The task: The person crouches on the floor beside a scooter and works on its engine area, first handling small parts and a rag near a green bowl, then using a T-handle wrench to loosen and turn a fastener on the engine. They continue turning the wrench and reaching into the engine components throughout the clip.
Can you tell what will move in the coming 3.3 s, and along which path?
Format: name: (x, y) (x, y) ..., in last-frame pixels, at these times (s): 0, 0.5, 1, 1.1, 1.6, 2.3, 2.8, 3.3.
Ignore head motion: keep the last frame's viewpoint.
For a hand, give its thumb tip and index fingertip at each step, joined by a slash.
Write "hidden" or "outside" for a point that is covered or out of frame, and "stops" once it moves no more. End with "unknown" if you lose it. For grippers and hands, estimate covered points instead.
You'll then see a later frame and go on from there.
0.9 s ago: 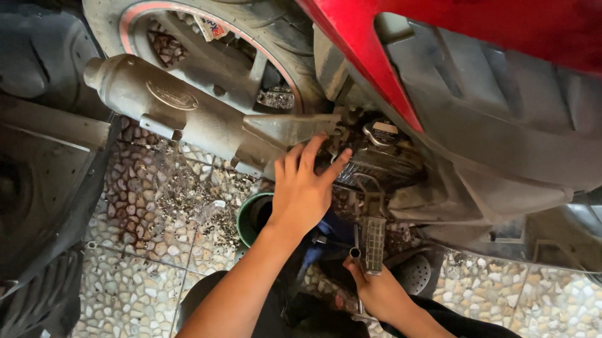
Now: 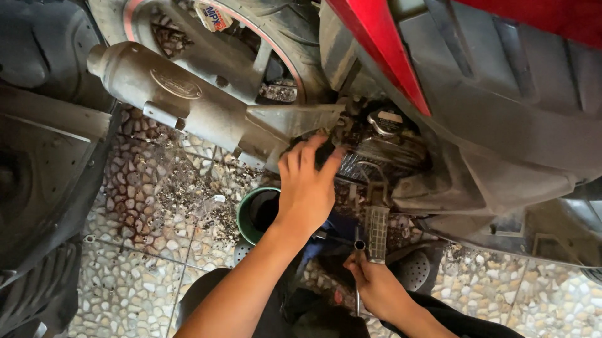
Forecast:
metal T-handle socket wrench: (358, 263) (357, 260) (352, 258) (352, 264) (354, 249) (337, 219) (328, 216) (326, 219)
left hand: (324, 175)/(337, 151) (330, 179)/(340, 146) (312, 171)/(305, 137) (304, 171)/(294, 138) (291, 206)/(277, 175) (262, 226)/(250, 200) (291, 151)/(309, 133) (296, 143)/(295, 137)
right hand: (352, 264)/(350, 266) (352, 264)/(351, 265) (355, 266)/(361, 265) (358, 269)/(361, 266) (363, 262)/(363, 255) (339, 235)/(341, 226) (336, 237)/(338, 234) (335, 240)/(337, 235)

